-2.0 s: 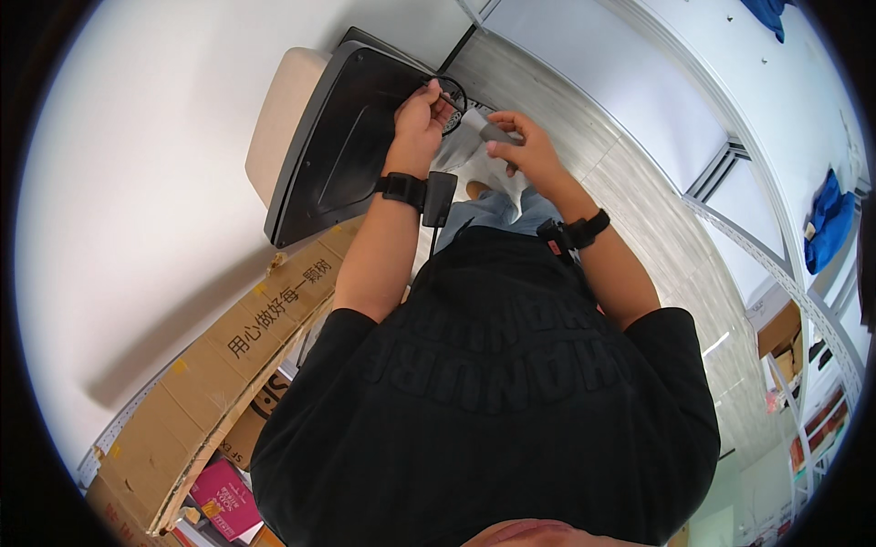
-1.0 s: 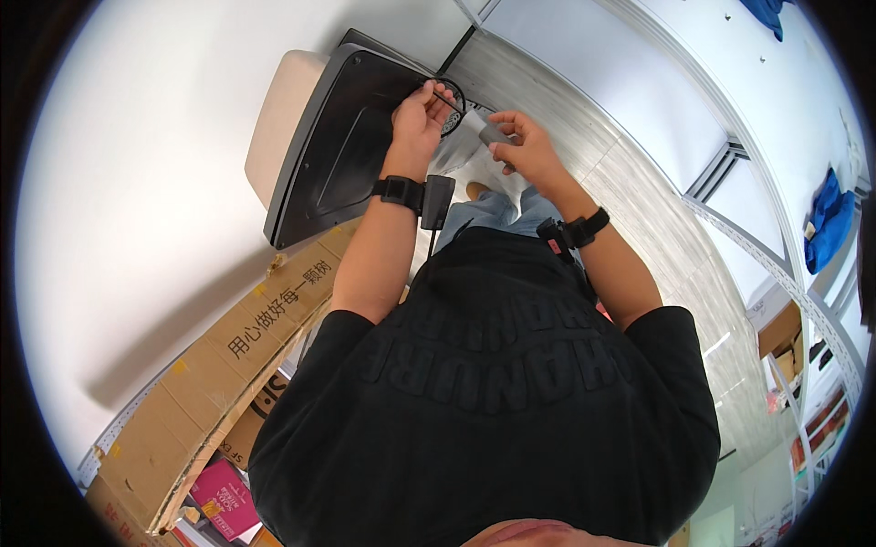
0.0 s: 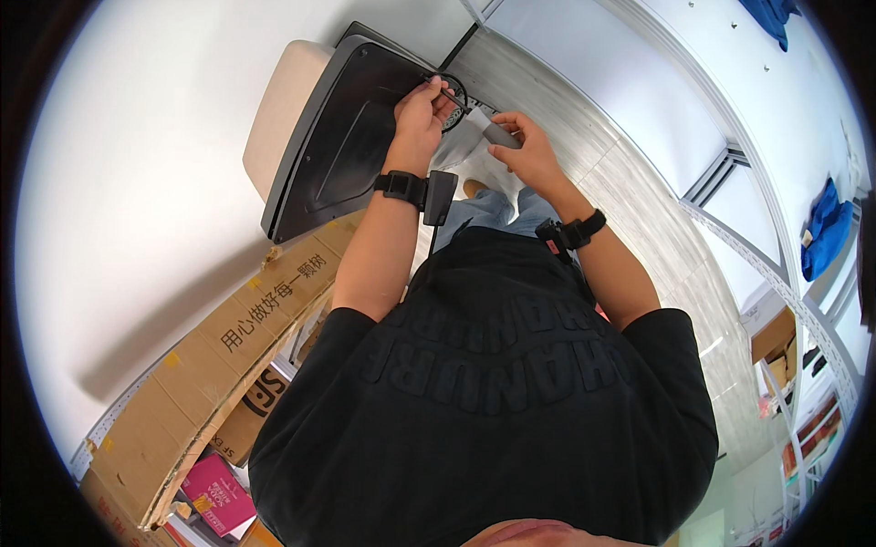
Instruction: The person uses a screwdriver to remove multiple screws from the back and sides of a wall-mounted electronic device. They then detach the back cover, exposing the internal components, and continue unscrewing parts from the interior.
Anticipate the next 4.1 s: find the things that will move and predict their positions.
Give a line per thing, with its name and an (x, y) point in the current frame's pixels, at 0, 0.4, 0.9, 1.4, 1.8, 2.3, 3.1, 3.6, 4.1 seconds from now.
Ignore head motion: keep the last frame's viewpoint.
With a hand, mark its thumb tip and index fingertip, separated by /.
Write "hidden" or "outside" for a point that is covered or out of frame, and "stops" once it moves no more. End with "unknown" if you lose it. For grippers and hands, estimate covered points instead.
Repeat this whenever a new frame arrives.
gray-handled screwdriver: (480, 120) (487, 122) (507, 130) (603, 158) (738, 191) (761, 176) (598, 137) (436, 234) (416, 231)
small metal screw: hidden hidden (440, 84) (554, 65) (753, 84) (773, 88) (764, 89) hidden hidden
left hand: (436, 79)/(439, 79) (435, 80)/(441, 78) (434, 82)/(446, 77) (552, 61)/(559, 68) (727, 76)/(724, 76) (745, 79)/(745, 77) (522, 89)/(537, 81) (396, 202)/(401, 193) (385, 197)/(391, 192)
right hand: (490, 150)/(495, 123) (496, 150)/(500, 125) (519, 158)/(520, 134) (615, 190)/(615, 165) (739, 222)/(740, 202) (761, 202)/(761, 185) (625, 162)/(610, 138) (448, 239)/(447, 232) (426, 241)/(427, 236)

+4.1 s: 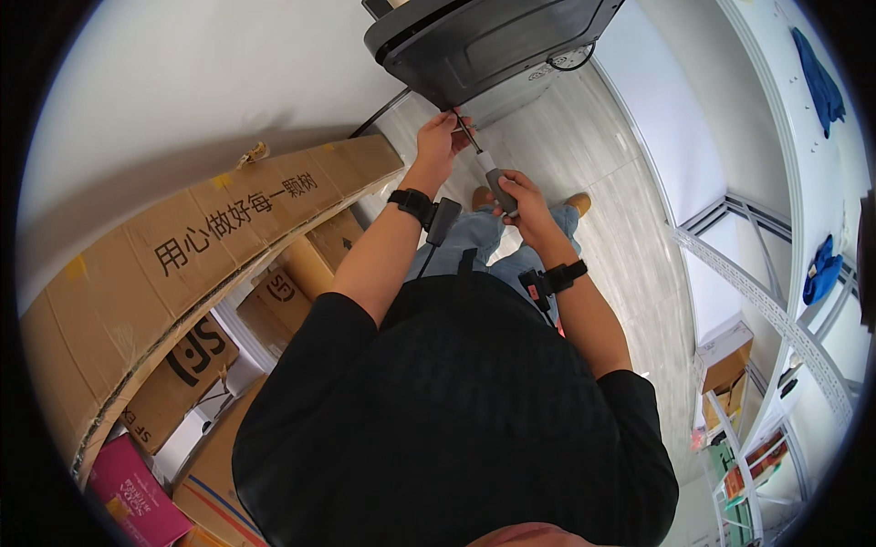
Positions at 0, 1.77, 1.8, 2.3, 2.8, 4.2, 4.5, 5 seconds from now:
right hand: (502, 177)/(495, 175) (503, 178)/(496, 172) (501, 178)/(497, 171) (501, 176)/(499, 166) (485, 186)/(494, 162) (481, 189)/(493, 165) (484, 175)/(484, 168) (484, 180)/(488, 167)

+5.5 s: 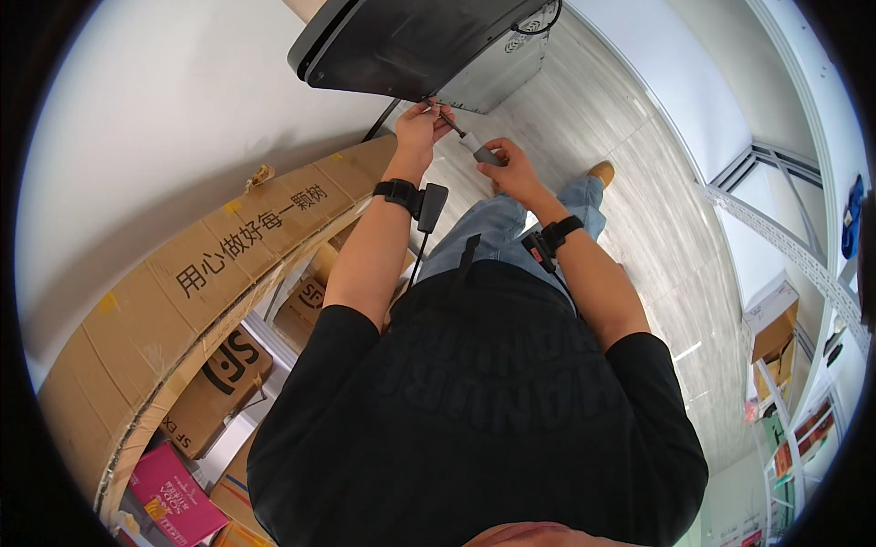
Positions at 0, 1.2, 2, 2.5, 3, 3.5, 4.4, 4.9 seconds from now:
gray-handled screwdriver: (472, 144) (768, 154) (802, 92) (764, 13) outside outside hidden outside
black plastic cover panel: (418, 37) (418, 37) (418, 37) (418, 37) (418, 37) (589, 8) (603, 12) (606, 20)
small metal screw: hidden (734, 43) (741, 13) hidden hidden hidden hidden hidden
left hand: (436, 105)/(438, 100) (757, 37)/(754, 40) (761, 9)/(763, 6) outside outside outside (612, 28)/(594, 20) (594, 46)/(583, 43)
right hand: (478, 166)/(484, 151) (773, 173)/(766, 158) (805, 106)/(801, 97) (769, 25)/(757, 26) outside unknown

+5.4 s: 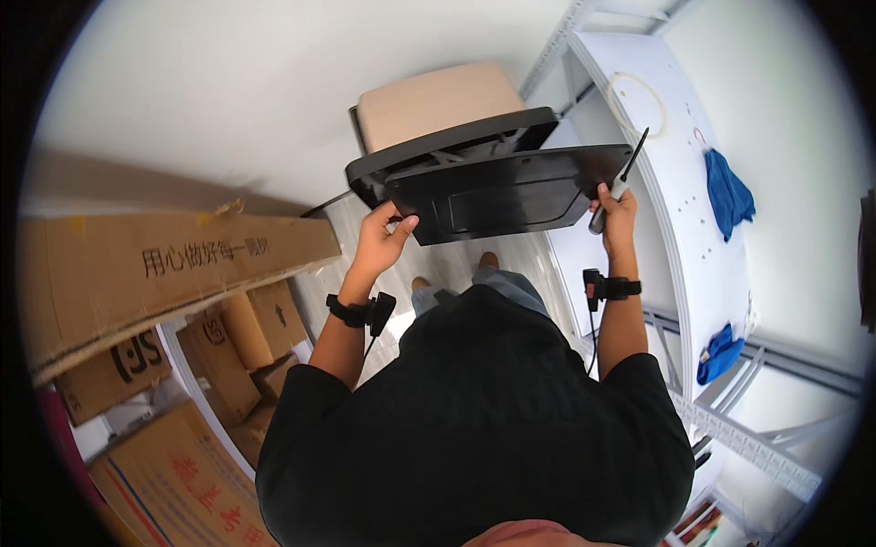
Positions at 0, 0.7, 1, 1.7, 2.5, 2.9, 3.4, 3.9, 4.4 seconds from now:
gray-handled screwdriver: (617, 190) (748, 167) (724, 163) (707, 156) (669, 171) (548, 237) (509, 238) (520, 217) (518, 220)
black plastic cover panel: (504, 197) (655, 108) (660, 90) (656, 101) (664, 110) (664, 110) hidden hidden hidden
left hand: (413, 217)/(411, 208) (571, 121)/(576, 116) (602, 90)/(605, 89) (613, 102)/(603, 86) (588, 153)/(589, 147) (523, 214)/(527, 213) (495, 211)/(498, 210) (506, 195)/(508, 188) (505, 196)/(508, 181)
right hand: (598, 184)/(600, 187) (737, 158)/(734, 149) (714, 159)/(715, 151) (697, 156)/(697, 157) (669, 195)/(664, 164) (554, 257)/(551, 243) (514, 260)/(515, 242) (526, 236)/(532, 223) (523, 241)/(529, 231)

